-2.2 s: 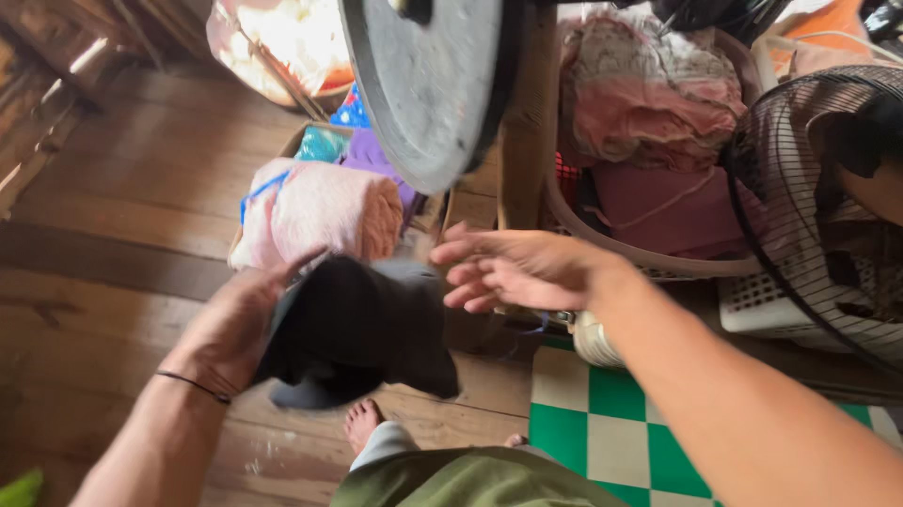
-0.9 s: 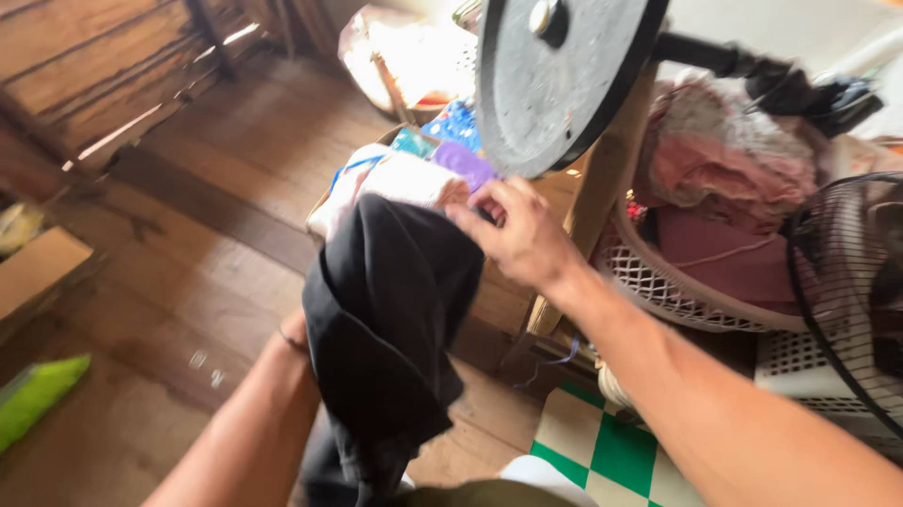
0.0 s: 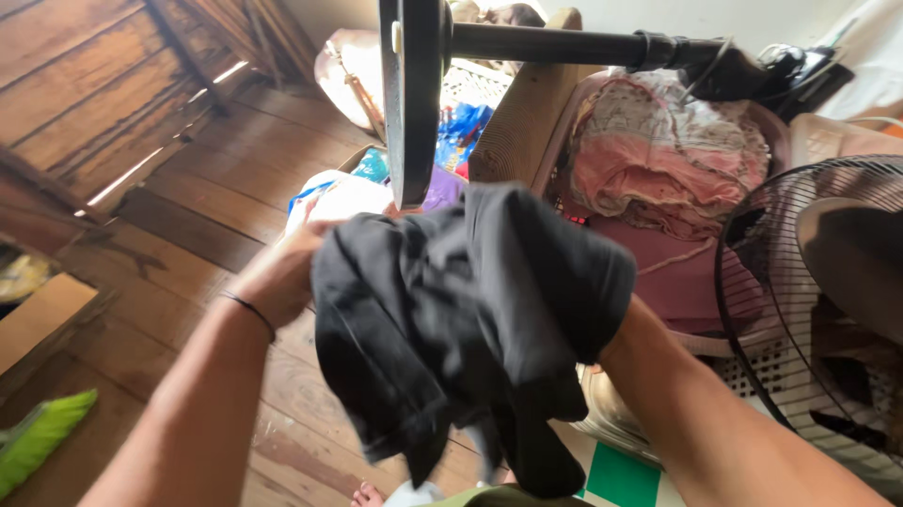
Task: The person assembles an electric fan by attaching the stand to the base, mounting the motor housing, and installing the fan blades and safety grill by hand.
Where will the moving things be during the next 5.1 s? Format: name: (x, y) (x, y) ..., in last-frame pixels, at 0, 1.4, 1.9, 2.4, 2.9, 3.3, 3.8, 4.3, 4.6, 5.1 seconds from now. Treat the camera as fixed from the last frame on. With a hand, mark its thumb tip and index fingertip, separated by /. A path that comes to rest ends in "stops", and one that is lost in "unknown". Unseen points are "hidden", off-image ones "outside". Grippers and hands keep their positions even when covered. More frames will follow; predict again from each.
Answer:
black cloth: (466, 317) (497, 143) (472, 150) (482, 141) (511, 139) (515, 107) (530, 119) (526, 111) (531, 109) (502, 140)
black fan stand with round base and motor: (543, 45) (584, 61) (585, 58) (547, 46) (573, 57) (595, 73) (595, 69) (615, 81) stops
left hand: (350, 221)/(374, 221) (429, 50)/(448, 58) (429, 119)/(441, 108) (464, 61)/(453, 46) (511, 4)/outside (469, 193)/(442, 130) (512, 45)/(478, 6) (466, 219)/(449, 175) (489, 164)/(461, 129) (480, 57)/(484, 21)
right hand: (524, 244)/(498, 259) (465, 73)/(449, 77) (475, 50)/(469, 49) (481, 117)/(462, 102) (489, 121)/(477, 103) (510, 70)/(484, 59) (517, 79)/(484, 69) (517, 63)/(483, 68) (527, 73)/(484, 76) (523, 2)/(500, 36)

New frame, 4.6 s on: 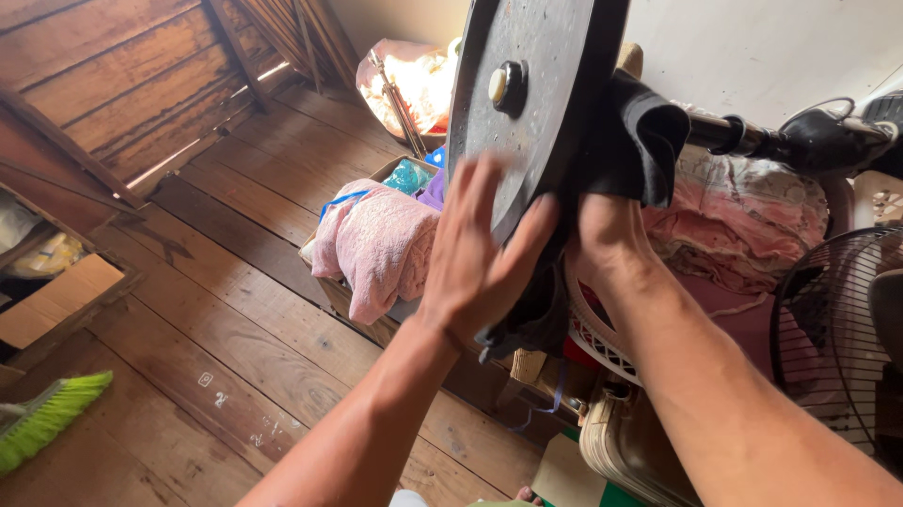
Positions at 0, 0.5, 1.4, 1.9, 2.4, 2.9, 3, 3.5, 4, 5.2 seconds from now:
black cloth: (607, 162) (569, 192) (543, 278) (718, 344) (784, 302) (629, 334) (637, 334) stops
black fan stand with round base and motor: (698, 130) (692, 130) (650, 136) (655, 135) (651, 135) (650, 137) (643, 131) (639, 124) (660, 103) (552, 113)
left hand: (548, 211)/(516, 168) (554, 100)/(555, 58) (595, 147)/(554, 81) (565, 182)/(552, 114) (551, 185)/(533, 104) (557, 207)/(532, 119) (551, 216)/(530, 126) (553, 217)/(535, 113) (545, 213)/(543, 164) (386, 56)/outside
right hand: (599, 118)/(543, 111) (600, 40)/(567, 72) (530, 281)/(523, 269) (712, 270)/(708, 263) (721, 259)/(721, 246) (637, 265)/(638, 258) (646, 220)/(643, 224) (680, 118)/(639, 146) (734, 101)/(714, 106) (685, 112)/(671, 133)

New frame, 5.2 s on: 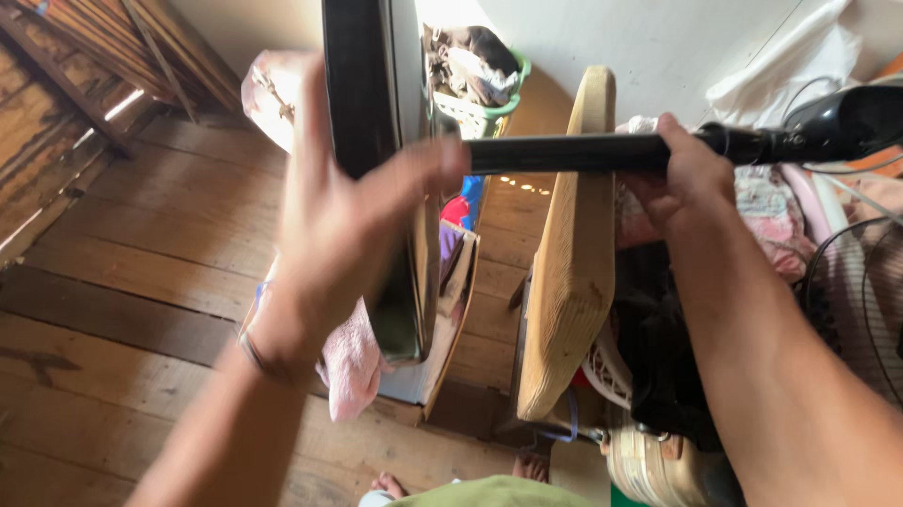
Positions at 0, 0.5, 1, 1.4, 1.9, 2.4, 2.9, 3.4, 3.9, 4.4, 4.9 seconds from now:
black fan stand with round base and motor: (578, 152) (577, 135) (554, 131) (565, 122) (574, 114) (570, 120) (554, 123) (546, 117) (541, 138) (564, 140) (569, 145)
left hand: (445, 157)/(387, 50) (425, 220)/(410, 230) (456, 245)/(373, 153) (474, 267)/(439, 247) (520, 246)/(451, 154) (536, 238)/(401, 104) (393, 186)/(366, 165) (383, 200)/(363, 170) (344, 236)/(323, 212) (301, 139)/(290, 120) (342, 121)/(314, 89)
right hand: (678, 116)/(659, 135) (679, 115)/(664, 129) (656, 100)/(627, 125) (686, 108)/(654, 111) (681, 82)/(657, 108) (684, 81)/(669, 97) (686, 87)/(676, 87) (668, 75)/(666, 80) (679, 79)/(680, 83) (735, 89)/(724, 105) (733, 98)/(712, 113)

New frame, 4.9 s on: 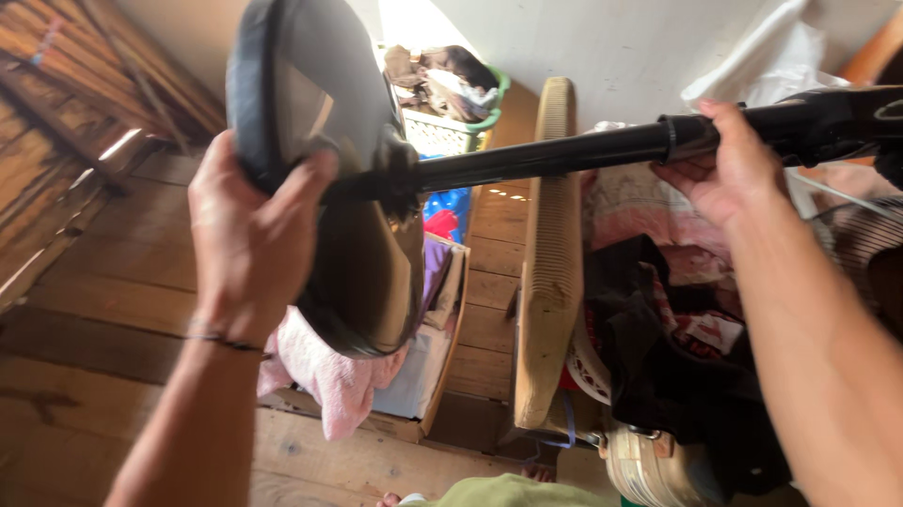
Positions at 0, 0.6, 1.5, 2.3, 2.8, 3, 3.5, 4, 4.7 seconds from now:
black cloth: (663, 352) (663, 352) (709, 351) outside outside outside outside outside (81, 470)
black fan stand with round base and motor: (557, 156) (566, 165) (576, 145) (611, 165) stops
left hand: (327, 155)/(299, 126) (421, 111)/(390, 103) (476, 271)/(466, 250) (445, 367)/(394, 297) (163, 469)/(177, 439) (57, 442)/(61, 423) outside (77, 359)/(120, 367) (329, 352)/(368, 351)
right hand: (709, 103)/(691, 119) (717, 119)/(704, 143) (597, 302)/(628, 249) (590, 375)/(559, 356) (342, 397)/(329, 391) (311, 406)/(306, 387) (214, 421)/(239, 372) (156, 316)/(156, 302) (428, 396)/(458, 395)

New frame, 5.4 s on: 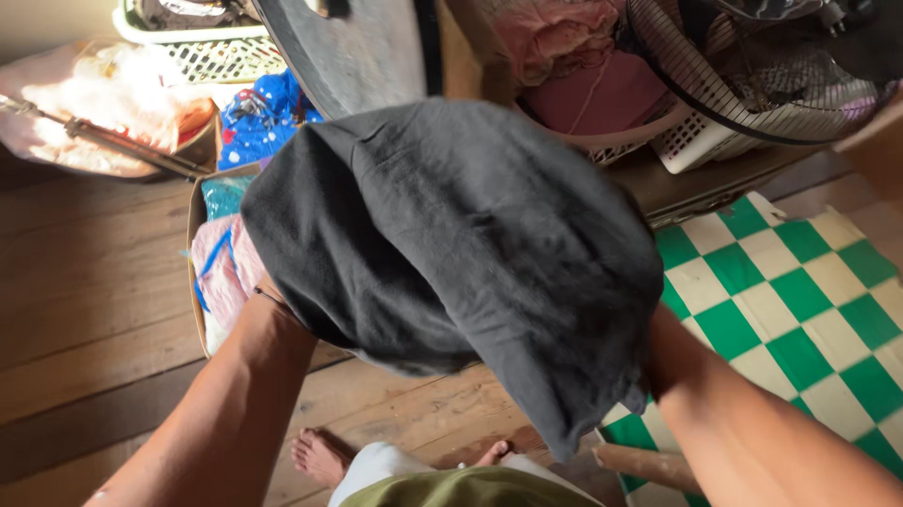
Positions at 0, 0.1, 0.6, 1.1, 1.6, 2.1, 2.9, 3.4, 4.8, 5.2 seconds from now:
black cloth: (459, 246) (448, 243) (542, 159) (393, 101) (401, 96) (355, 79) (380, 62) hidden (565, 45) (565, 45)
black fan stand with round base and motor: (360, 49) (360, 49) (360, 49) (339, 25) outside outside outside outside outside outside
left hand: (345, 203)/(371, 192) (351, 222)/(376, 211) (259, 244)/(265, 251) outside/(327, 8) outside outside outside outside/(318, 11) outside outside
right hand: (566, 226)/(535, 241) (570, 230)/(537, 245) (562, 172)/(527, 186) (429, 72)/(398, 72) (377, 14)/outside outside (359, 67)/(321, 67) unknown

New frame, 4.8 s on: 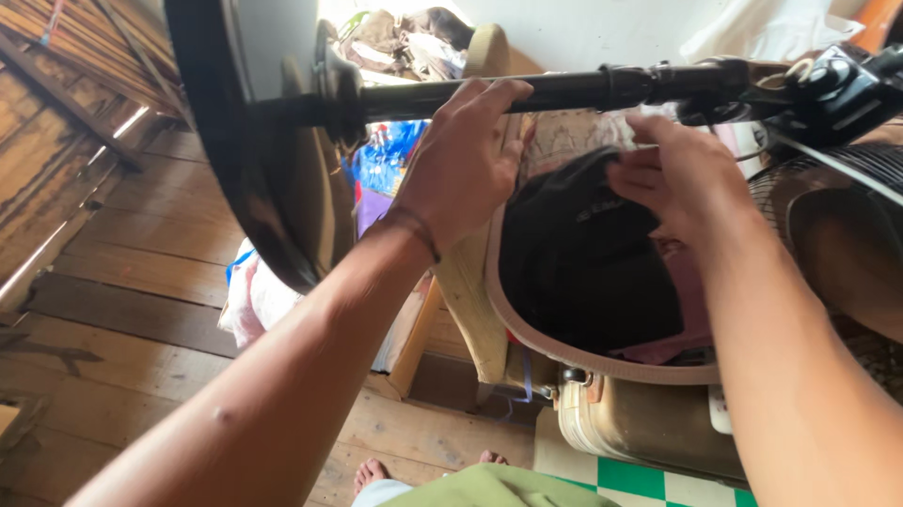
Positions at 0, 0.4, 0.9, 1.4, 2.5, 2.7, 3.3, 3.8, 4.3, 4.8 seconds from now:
black fan stand with round base and motor: (515, 94) (553, 106) (485, 43) (195, 257) outside outside outside outside outside outside
left hand: (525, 140)/(522, 115) (516, 124)/(522, 87) (451, 109)/(440, 43) (226, 322)/(182, 278) outside outside outside (102, 499)/(127, 472) (124, 477)/(133, 468) (105, 471)/(110, 480)
right hand: (637, 119)/(627, 142) (706, 73)/(664, 110) outside (166, 118)/(194, 117) outside outside outside outside (405, 503)/(421, 481) (576, 280)/(595, 279)

